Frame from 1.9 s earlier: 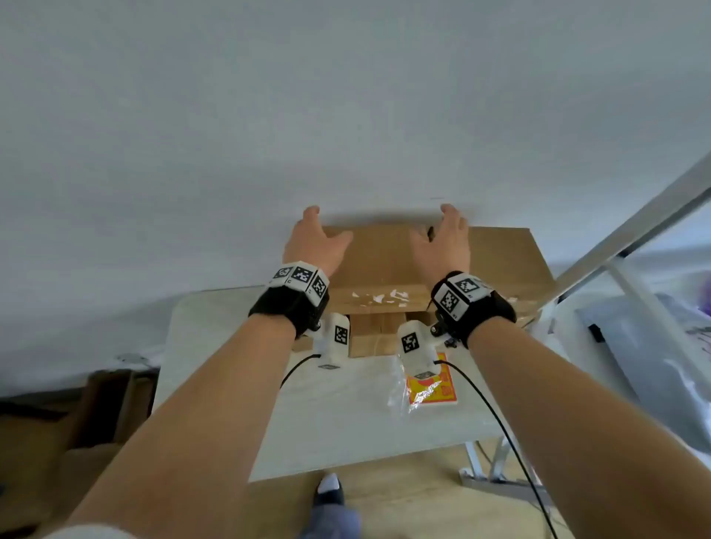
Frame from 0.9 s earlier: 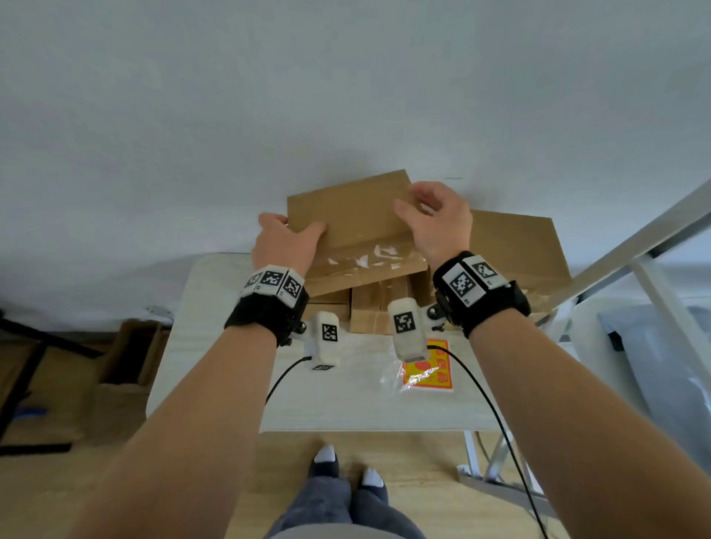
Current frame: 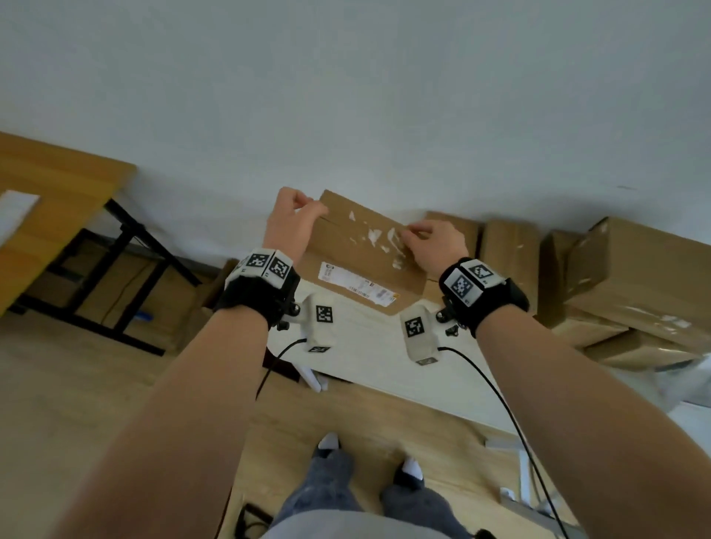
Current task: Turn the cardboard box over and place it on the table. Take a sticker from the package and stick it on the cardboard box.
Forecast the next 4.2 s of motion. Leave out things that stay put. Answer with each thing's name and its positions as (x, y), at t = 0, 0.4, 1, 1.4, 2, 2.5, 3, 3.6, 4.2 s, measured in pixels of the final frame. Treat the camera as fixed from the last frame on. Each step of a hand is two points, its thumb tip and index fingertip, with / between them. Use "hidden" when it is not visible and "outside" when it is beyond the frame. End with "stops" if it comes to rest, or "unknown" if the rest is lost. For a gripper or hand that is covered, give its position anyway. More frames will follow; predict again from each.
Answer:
long cardboard box with shipping label: (361, 253) (361, 256) (371, 289) (335, 277) (366, 284) (356, 287) stops
left hand: (325, 206)/(311, 207) (347, 205)/(342, 188) (379, 282)/(367, 243) (339, 264)/(304, 277) (384, 288)/(349, 252) (504, 350)/(491, 331) (520, 368)/(482, 336) (517, 372)/(494, 347) (519, 363)/(504, 354)
right hand: (396, 230)/(406, 227) (366, 303)/(404, 246) (369, 245)/(385, 198) (369, 277)/(376, 260) (411, 294)/(417, 283) (570, 368)/(567, 356) (617, 415)/(617, 401) (553, 380)/(560, 385) (550, 372)/(559, 383)

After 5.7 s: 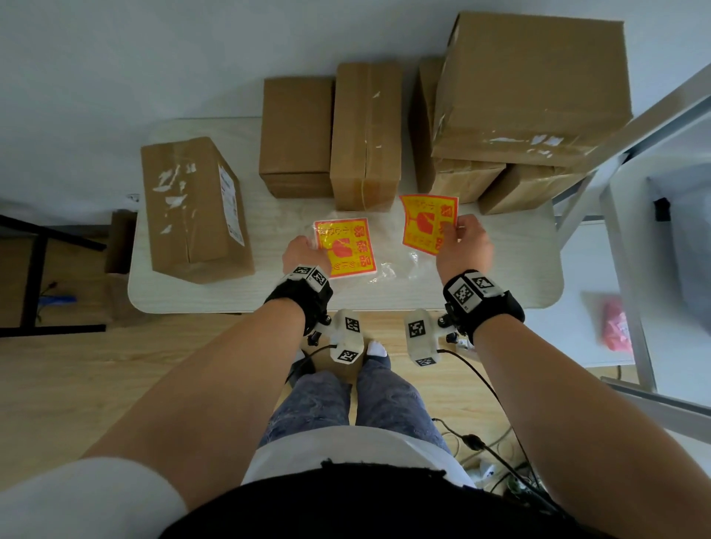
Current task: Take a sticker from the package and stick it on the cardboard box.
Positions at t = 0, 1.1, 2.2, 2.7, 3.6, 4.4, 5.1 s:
clear plastic pack of fragile stickers: (347, 247) (300, 251) stops
yellow and red fragile sticker: (428, 223) (294, 223) (187, 191) (172, 177) (162, 156) (162, 160) (166, 164)
left hand: (319, 249)/(310, 248) (283, 186)/(283, 175) (132, 180)/(141, 175) (147, 167)/(142, 171) (149, 147)/(171, 151) (149, 153)/(160, 156) (162, 164)/(170, 162)
right hand: (453, 219)/(450, 226) (300, 180)/(299, 194) (203, 171)/(212, 160) (158, 170)/(159, 144) (159, 143)/(156, 142) (162, 153)/(157, 155) (164, 152)/(166, 160)

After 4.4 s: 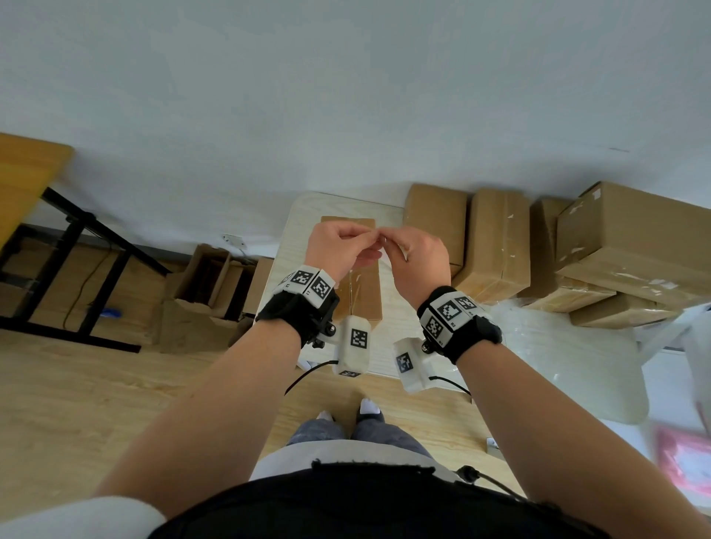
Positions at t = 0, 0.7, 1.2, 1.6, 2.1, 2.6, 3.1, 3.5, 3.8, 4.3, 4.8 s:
yellow and red fragile sticker: (380, 240) (381, 243) (415, 248) (478, 256) (481, 255) (425, 240) (370, 243) (351, 254) (349, 257) (348, 262) (348, 265)
white sticker backing paper: hidden hidden (398, 260) (405, 256) (404, 285) (394, 298) stops
left hand: (376, 234)/(377, 236) (379, 243)/(382, 242) (384, 249)/(388, 251) (369, 248)/(375, 247) (411, 259)/(408, 261) (436, 267)/(419, 238) (378, 247)/(356, 238) (337, 244)/(332, 245) (328, 247)/(321, 250) (324, 247)/(319, 253) (328, 250)/(321, 256)
right hand: (384, 236)/(375, 235) (387, 236)/(380, 240) (443, 234)/(432, 243) (523, 259)/(509, 254) (521, 237)/(508, 241) (445, 222)/(430, 237) (381, 229)/(375, 241) (377, 247)/(380, 259) (374, 251)/(376, 263) (372, 256)/(376, 267) (374, 260)/(377, 270)

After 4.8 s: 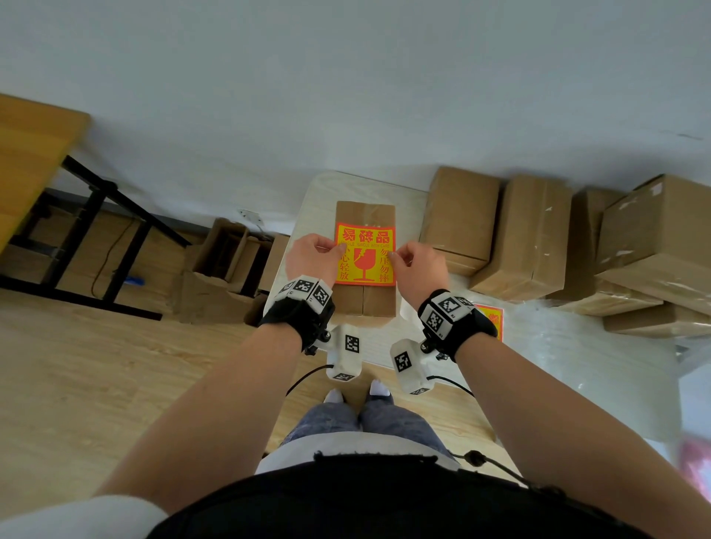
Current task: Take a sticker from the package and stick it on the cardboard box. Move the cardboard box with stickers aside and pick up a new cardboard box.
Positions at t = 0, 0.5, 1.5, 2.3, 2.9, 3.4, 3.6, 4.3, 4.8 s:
long cardboard box with shipping label: (364, 273) (364, 273) (360, 263) (359, 191) (364, 191) (351, 192) stops
small cardboard box with shipping label: (460, 218) (460, 218) (460, 218) (460, 218) (460, 218) (460, 218) (465, 215) (457, 196) (460, 188)
yellow and red fragile sticker: (364, 255) (363, 255) (362, 256) (361, 186) (371, 181) (357, 178) stops
left hand: (343, 239)/(336, 245) (339, 241)/(332, 246) (352, 251)/(335, 220) (346, 176)/(335, 149) (370, 167)/(355, 136) (450, 209)/(425, 180) (456, 225)/(424, 204) (467, 211)/(416, 209) (477, 205)/(416, 195)
right hand: (392, 251)/(394, 262) (388, 251)/(392, 261) (378, 257)/(389, 225) (370, 198)/(387, 168) (413, 191)/(438, 166) (488, 220)/(504, 211) (480, 218)/(489, 215) (492, 222)/(491, 208) (489, 215)/(499, 192)

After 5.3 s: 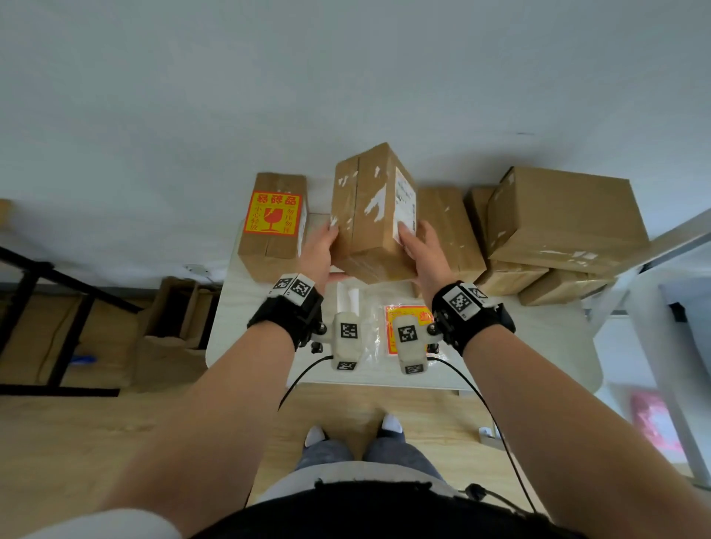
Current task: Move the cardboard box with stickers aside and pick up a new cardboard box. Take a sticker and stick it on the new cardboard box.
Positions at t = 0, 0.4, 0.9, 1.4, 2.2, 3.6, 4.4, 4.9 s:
small cardboard box with shipping label: (373, 213) (367, 224) (356, 255) (323, 306) stops
clear plastic pack of fragile stickers: (408, 327) (408, 327) (408, 327) (408, 327) (408, 327) (421, 339) (406, 323) (410, 332)
yellow and red fragile sticker: hidden hidden hidden hidden hidden hidden (447, 310) (483, 286)
left hand: (339, 226)/(343, 216) (343, 217)/(348, 211) (317, 255)/(338, 259) (290, 282)/(310, 309) (361, 266)/(343, 243) (424, 322)/(406, 321) (414, 306)/(400, 314) (394, 311)/(373, 312)
right hand: (394, 226)/(412, 224) (383, 254)/(409, 221) (382, 254)/(405, 242) (324, 312)/(347, 292) (422, 293)/(423, 289) (448, 321)/(442, 320) (470, 300)/(467, 306) (512, 290)/(504, 299)

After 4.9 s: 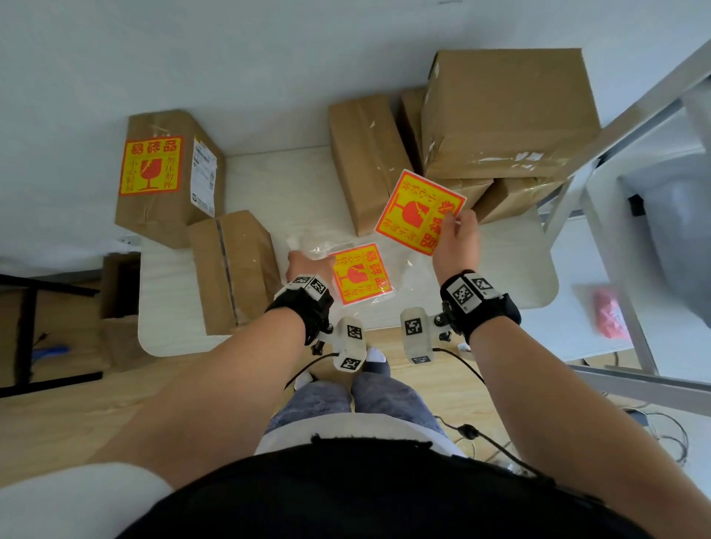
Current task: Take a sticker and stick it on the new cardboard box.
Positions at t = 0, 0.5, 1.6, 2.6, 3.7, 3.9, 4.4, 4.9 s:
yellow and red fragile sticker: (420, 212) (343, 238) (250, 213) (241, 216) (254, 232) (256, 231) (242, 225) (241, 214)
left hand: (330, 256)/(311, 260) (319, 199)/(318, 210) (233, 237)/(230, 237) (247, 237)/(242, 220) (247, 233)/(230, 225) (252, 233)/(232, 224) (235, 224)/(224, 216) (138, 266)/(154, 247)
right hand: (452, 212)/(445, 223) (368, 212)/(367, 224) (258, 226)/(261, 199) (254, 216)/(250, 222) (259, 228)/(255, 226) (261, 227)/(259, 227) (253, 213)/(242, 221) (281, 203)/(268, 208)

